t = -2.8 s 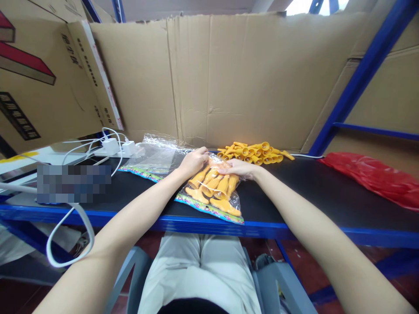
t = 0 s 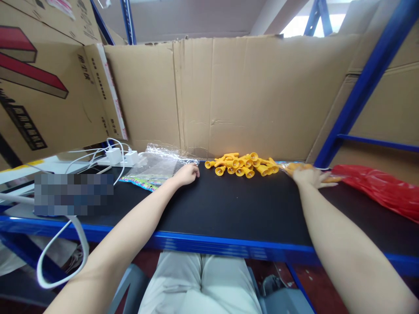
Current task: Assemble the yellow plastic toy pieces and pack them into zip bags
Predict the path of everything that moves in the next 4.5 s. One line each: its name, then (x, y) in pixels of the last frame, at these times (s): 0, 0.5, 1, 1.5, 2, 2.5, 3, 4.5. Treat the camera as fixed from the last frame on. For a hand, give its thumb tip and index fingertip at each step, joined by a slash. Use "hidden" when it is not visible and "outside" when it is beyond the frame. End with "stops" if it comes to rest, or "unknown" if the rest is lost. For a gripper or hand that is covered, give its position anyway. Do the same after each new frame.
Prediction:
clear zip bag with colorful edge: (157, 170) (157, 170) (165, 175) (162, 172) (169, 168) (171, 166) (171, 169) (171, 170)
yellow plastic toy horn: hidden hidden hidden hidden hidden hidden (229, 173) (234, 154)
left hand: (193, 173)/(199, 178) (194, 173)/(199, 176) (192, 174)/(181, 167) (189, 176)/(191, 169) (183, 175)/(194, 169) (186, 173)/(192, 171) (197, 176)/(191, 174) (195, 178)/(192, 180)
right hand: (295, 166)/(304, 166) (302, 165)/(318, 170) (291, 150)/(294, 142) (228, 162)/(223, 155) (222, 174)/(222, 171) (226, 174)/(225, 171) (231, 175)/(220, 174) (228, 152)/(234, 148)

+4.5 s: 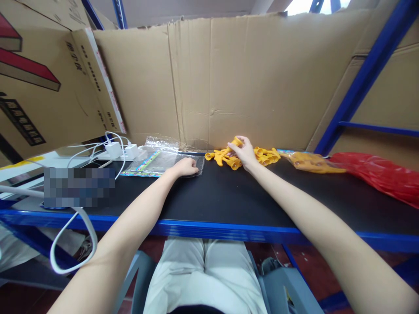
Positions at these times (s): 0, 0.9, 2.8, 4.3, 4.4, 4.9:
clear zip bag with colorful edge: (172, 162) (171, 163) (189, 172) (204, 167) stops
yellow plastic toy horn: (234, 145) (209, 166) (202, 167) (196, 172) (194, 172) (192, 175)
right hand: (228, 143)/(234, 139) (212, 171)/(211, 167) (215, 173)/(211, 166) (212, 178)/(208, 171) stops

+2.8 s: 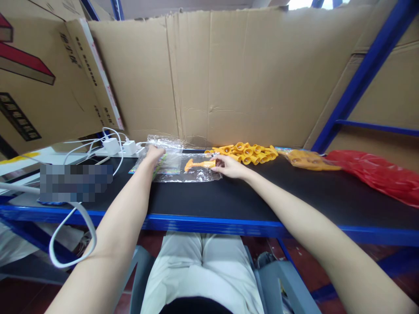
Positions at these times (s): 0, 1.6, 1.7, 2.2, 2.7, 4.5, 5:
clear zip bag with colorful edge: (187, 168) (202, 164) (202, 164) (200, 166) (183, 160) (189, 165) (188, 165)
yellow plastic toy horn: (200, 164) (193, 169) (192, 169) (190, 172) (175, 167) stops
yellow plastic toy horn: hidden hidden hidden hidden (225, 157) hidden (216, 160)
right hand: (212, 169)/(209, 163) (210, 174)/(206, 167) (211, 175)/(205, 167) (210, 173)/(203, 168) (225, 149)/(220, 147) unknown

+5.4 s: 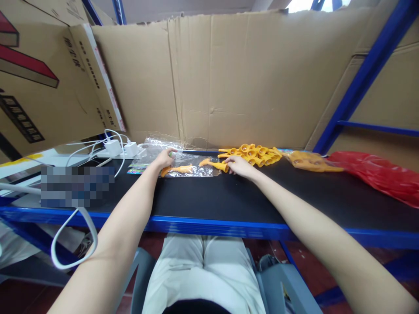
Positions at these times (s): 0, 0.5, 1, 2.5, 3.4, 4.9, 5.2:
clear zip bag with colorful edge: (188, 166) (190, 168) (198, 172) (206, 170) (202, 166) stops
yellow plastic toy horn: (177, 169) (177, 170) (185, 174) (195, 175) (188, 174) stops
yellow plastic toy horn: (215, 164) (206, 160) (200, 165) (203, 164) (196, 162) stops
yellow plastic toy horn: hidden hidden hidden hidden (231, 162) (226, 169) (224, 167)
left hand: (171, 163)/(177, 153) (177, 160)/(182, 151) (186, 162)/(191, 153) (192, 162)/(195, 160) (186, 161)/(188, 160) stops
right hand: (226, 165)/(223, 165) (218, 169)/(216, 165) (217, 173)/(213, 165) (218, 170)/(215, 165) (233, 159)/(231, 159) (231, 166)/(230, 159) (229, 174)/(230, 173)

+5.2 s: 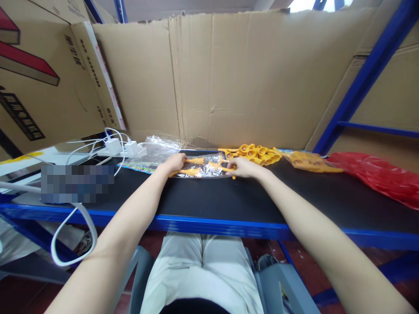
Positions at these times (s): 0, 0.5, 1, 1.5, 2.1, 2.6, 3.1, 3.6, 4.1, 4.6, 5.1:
yellow plastic toy horn: (187, 173) (187, 173) (187, 173) (187, 173) (187, 173) (187, 173) (187, 173) (187, 173) (187, 173) (187, 173) (195, 174)
yellow plastic toy horn: (194, 161) (196, 163) (196, 164) (197, 163) (198, 163) (198, 162) (198, 161) (198, 161) (199, 161) (200, 161) (203, 162)
yellow plastic toy horn: (224, 167) (220, 162) (213, 164) (209, 162) (205, 162) (206, 161) (207, 160) (207, 160) (207, 160) (207, 160) (210, 163)
yellow plastic toy horn: hidden hidden hidden hidden hidden (232, 157) (236, 170) (238, 167) (236, 167) (224, 166) (210, 169)
left hand: (184, 159)/(186, 159) (186, 161)/(189, 161) (187, 160)/(191, 159) (188, 162)/(192, 158) (188, 159)/(193, 156) (193, 163)/(193, 164) (192, 161)/(192, 162) (193, 160)/(192, 161) (194, 161)/(192, 160) (198, 163)/(196, 162) (200, 157)/(197, 160)
right hand: (229, 173)/(229, 172) (228, 168)/(229, 168) (224, 167)/(221, 167) (223, 166)/(224, 166) (218, 171)/(216, 167) (237, 156)/(231, 155) (233, 165)/(232, 172) (244, 171)/(243, 169) (244, 168)/(242, 168) (229, 168)/(226, 168) (223, 171)/(219, 169)

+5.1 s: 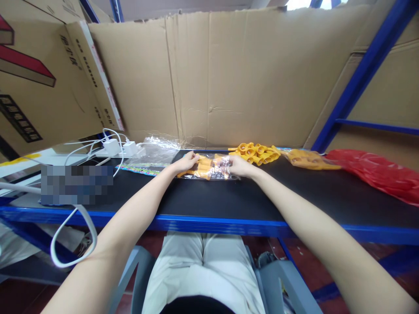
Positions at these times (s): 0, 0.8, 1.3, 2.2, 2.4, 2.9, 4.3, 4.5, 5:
yellow plastic toy horn: hidden hidden hidden (233, 159) (233, 158) (236, 151) (228, 155) (226, 156) (223, 157)
left hand: (199, 156)/(196, 160) (196, 155)/(194, 156) (193, 157)/(195, 154) stops
right hand: (222, 170)/(218, 168) (223, 170)/(218, 169) (232, 161)/(225, 162) (235, 162)/(235, 160) (236, 160)/(237, 161) (239, 154)/(241, 154) (240, 145)/(237, 150) (237, 147)/(233, 151) (234, 152)/(230, 154)

